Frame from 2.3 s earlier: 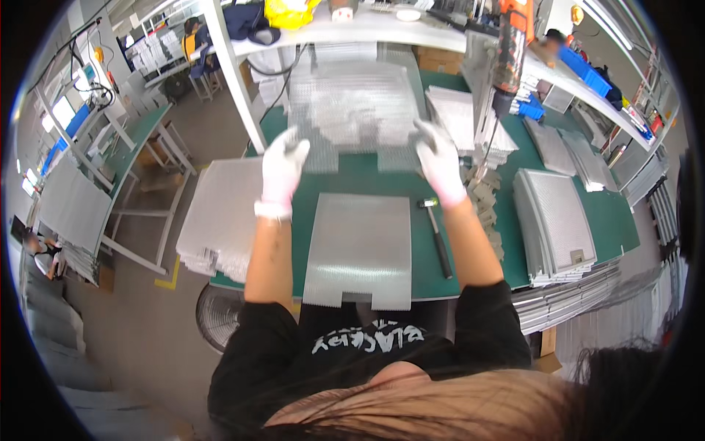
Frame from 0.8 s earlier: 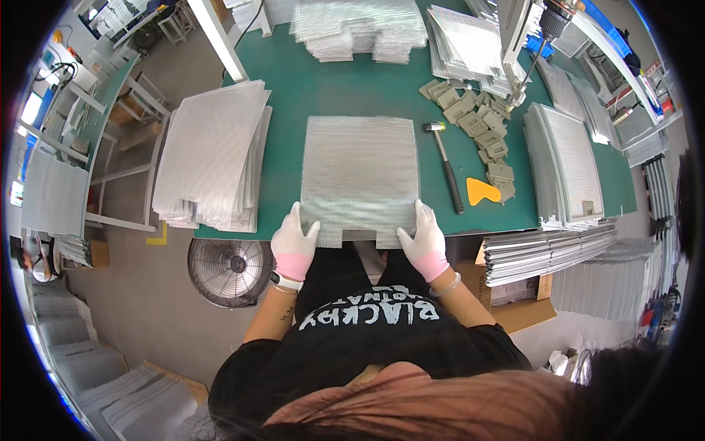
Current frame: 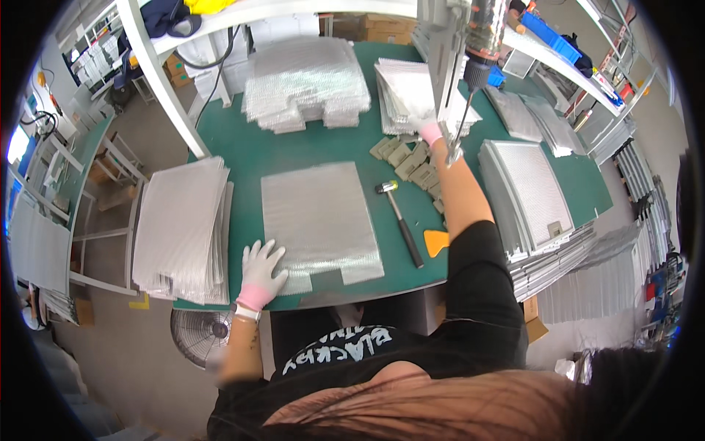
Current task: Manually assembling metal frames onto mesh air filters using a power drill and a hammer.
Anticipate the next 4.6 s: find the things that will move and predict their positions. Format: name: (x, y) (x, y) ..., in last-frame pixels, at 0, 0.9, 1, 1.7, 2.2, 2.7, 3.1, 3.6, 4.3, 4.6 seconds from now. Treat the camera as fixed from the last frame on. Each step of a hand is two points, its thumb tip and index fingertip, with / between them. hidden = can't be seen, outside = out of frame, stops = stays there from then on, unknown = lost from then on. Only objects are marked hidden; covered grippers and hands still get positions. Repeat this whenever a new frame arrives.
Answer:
silver mesh sheet: (410, 90) (298, 107) (262, 178) (285, 243) (286, 247) (287, 247) (295, 260) (291, 263) stops
olive plastic latch: hidden hidden hidden hidden hidden (412, 211) (414, 216) (323, 324) (325, 328) (325, 329)
left hand: (269, 289)/(262, 267) (287, 269)/(267, 240) (293, 262)/(274, 235) (269, 284)/(242, 259) (270, 286)/(244, 263) (266, 281)/(245, 252) (289, 312)/(273, 287) (293, 324)/(304, 322) (312, 328)/(322, 330) (312, 329)/(320, 329)
right hand: (377, 135)/(388, 123) (352, 206)/(379, 165) (322, 273)/(339, 219) (337, 270)/(342, 236) (336, 272)/(339, 247) (396, 223)/(410, 209) (409, 222)/(412, 208) (326, 323)/(325, 326) (339, 312)/(334, 319) (341, 311)/(338, 315)

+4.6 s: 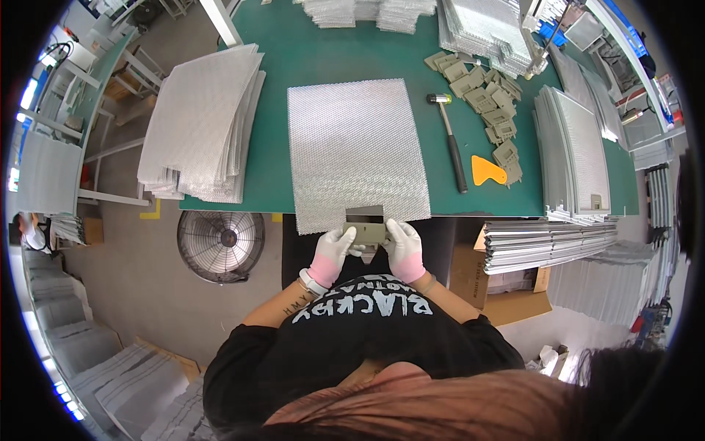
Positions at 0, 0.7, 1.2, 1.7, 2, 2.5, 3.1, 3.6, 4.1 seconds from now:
silver mesh sheet: (357, 152) (360, 147) (366, 174) (366, 171) (367, 126) (358, 132) (358, 132) (357, 136) (337, 106)
olive plastic latch: (367, 234) (374, 225) (401, 238) (396, 233) (378, 182) (368, 183) (368, 183) (361, 192) (322, 153)
aluminum frame strip: hidden hidden hidden hidden (552, 235) (443, 234) (422, 291) (410, 279) (414, 277)
left hand: (353, 229)/(362, 232) (362, 235)/(365, 225) (400, 221)/(407, 188) (394, 214)/(403, 186) (382, 175)/(390, 154) (396, 236)/(406, 223) (301, 228)/(318, 235) (353, 245)/(350, 225) (366, 145)/(388, 149)
right hand: (391, 221)/(386, 224) (368, 232)/(357, 239) (415, 222)/(404, 222) (394, 230)/(387, 230) (480, 232)/(479, 224) (391, 273)/(379, 260) (568, 161)/(556, 166) (419, 173)/(418, 156) (415, 214)/(423, 184)

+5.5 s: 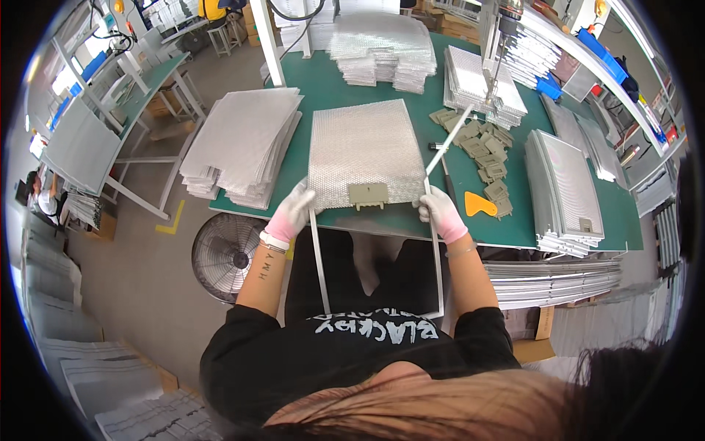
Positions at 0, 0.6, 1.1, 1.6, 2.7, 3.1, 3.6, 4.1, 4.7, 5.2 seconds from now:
silver mesh sheet: (365, 152) (396, 135) (355, 83) (389, 26) (376, 156) (382, 162) (377, 258) (375, 257) (384, 159) (384, 154)
olive plastic latch: (368, 195) (396, 203) (360, 191) (382, 118) (371, 195) (370, 197) (369, 201) hidden hidden hidden
aluminum frame strip: (439, 292) (449, 295) (448, 247) (438, 198) (436, 193) (473, 145) (440, 216) (443, 222) (488, 136) (491, 138)
left hand: (310, 193)/(312, 176) (325, 203)/(308, 170) (261, 191)/(268, 166) (313, 119)/(309, 106) (315, 164)/(317, 150) (304, 172)/(307, 168) (323, 230)/(340, 217) (398, 227)/(410, 216) (278, 157)/(305, 156) (321, 159)/(315, 156)
right hand: (421, 198)/(417, 198) (458, 217)/(447, 205) (450, 166)/(453, 171) (453, 123)/(463, 140) (440, 167)/(441, 154) (475, 152)/(468, 151) (476, 292)/(476, 279) (483, 291)/(474, 278) (470, 151)/(463, 152) (478, 151)/(466, 151)

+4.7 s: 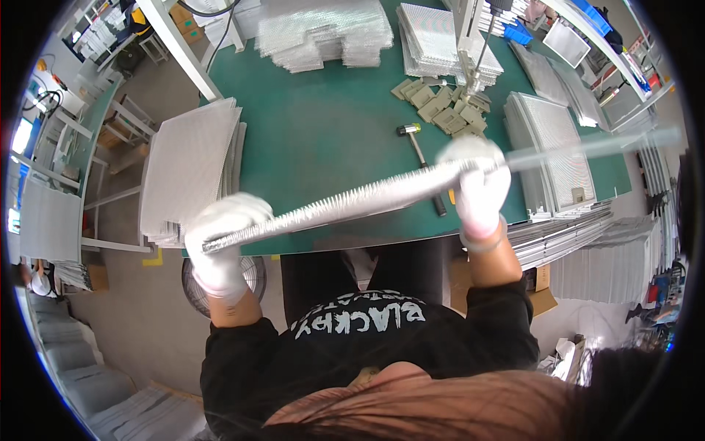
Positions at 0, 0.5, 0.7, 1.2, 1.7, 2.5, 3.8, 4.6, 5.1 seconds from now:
silver mesh sheet: (352, 205) (351, 207) (350, 196) (341, 164) (339, 173) (340, 182) (316, 198) (321, 198) (292, 143)
olive plastic latch: hidden hidden hidden (344, 213) (345, 215) (341, 219) (326, 244) (329, 243) (247, 204)
aluminum frame strip: (485, 163) (490, 172) (488, 159) (424, 182) (423, 187) (424, 188) (411, 213) (416, 211) (366, 168)
left hand: (227, 251)/(258, 227) (277, 241)/(269, 226) (281, 220)/(257, 202) (314, 221)/(282, 209) (314, 218)/(274, 202) (238, 190)/(238, 187) (248, 162)/(208, 152) (238, 163)/(219, 149) (257, 110)/(255, 79)
right hand: (457, 168)/(448, 168) (469, 177)/(453, 169) (466, 163)/(455, 153) (452, 128)/(446, 120) (456, 132)/(449, 125) (439, 127)/(505, 83) (380, 155)/(323, 148) (381, 157)/(330, 144) (431, 176)/(432, 153)

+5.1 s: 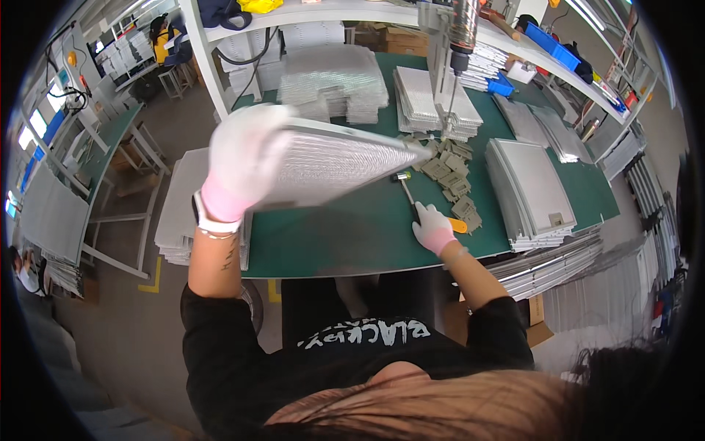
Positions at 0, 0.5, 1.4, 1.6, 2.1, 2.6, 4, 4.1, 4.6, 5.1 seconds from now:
silver mesh sheet: (319, 163) (322, 185) (319, 182) (323, 182) (313, 180) (319, 176) (326, 174) (321, 173) (342, 197) (337, 195)
olive plastic latch: (281, 204) (272, 182) (270, 181) (272, 180) (266, 179) (272, 174) (279, 170) (276, 173) hidden hidden
aluminum frame strip: (369, 184) (325, 158) (322, 156) (326, 157) (315, 149) (321, 148) (326, 146) (324, 147) (297, 144) (276, 147)
black-handled hammer: (413, 205) (492, 209) (443, 214) (422, 222) stops
orange and black power drill with screw feeder: (465, 22) (465, 22) (465, 22) (465, 22) (456, 52) (430, 66) (489, 55) (487, 53) (502, 62) (495, 58)
left hand: (296, 138)/(300, 116) (418, 197)/(426, 154) (417, 184)/(411, 148) (421, 188)/(410, 164) (416, 169)/(406, 168) (415, 175)/(411, 172) (411, 168)/(413, 162) (410, 167)/(410, 162) (414, 159)/(419, 156) (412, 162)/(406, 155)
right hand: (422, 218)/(423, 198) (499, 241)/(502, 205) (452, 239)/(449, 209) (439, 208)/(445, 181) (465, 10)/(464, 5) (439, 34)/(420, 48) (504, 13)/(495, 8) (496, 11)/(490, 9) (488, 20)/(482, 20) (487, 17)/(471, 6)

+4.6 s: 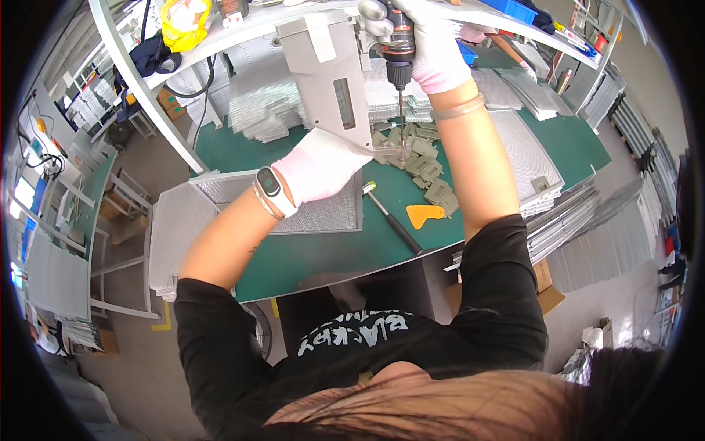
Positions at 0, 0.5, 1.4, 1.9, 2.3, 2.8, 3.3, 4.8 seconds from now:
silver mesh sheet: (292, 215) (288, 213) (273, 206) (279, 194) (271, 197) stops
aluminum frame strip: (237, 175) (220, 183) (263, 194) (274, 179) (267, 181) stops
orange and black power drill with screw feeder: (398, 35) (390, 33) outside stops
gray-handled screwdriver: hidden hidden hidden hidden (383, 165) (351, 114) (333, 114) (363, 193)
left hand: (355, 159)/(362, 155) (356, 163)/(350, 156) (357, 197)/(341, 206) (360, 192)/(347, 192) (364, 187)/(351, 185) (363, 183)/(351, 184) (364, 182)/(353, 182) (367, 191)/(349, 189)
right hand: outside outside (418, 137)/(412, 133) (381, 130)/(378, 128) (386, 168)/(381, 148) (354, 112)/(339, 70) (329, 108)/(311, 83) (369, 194)/(353, 181)

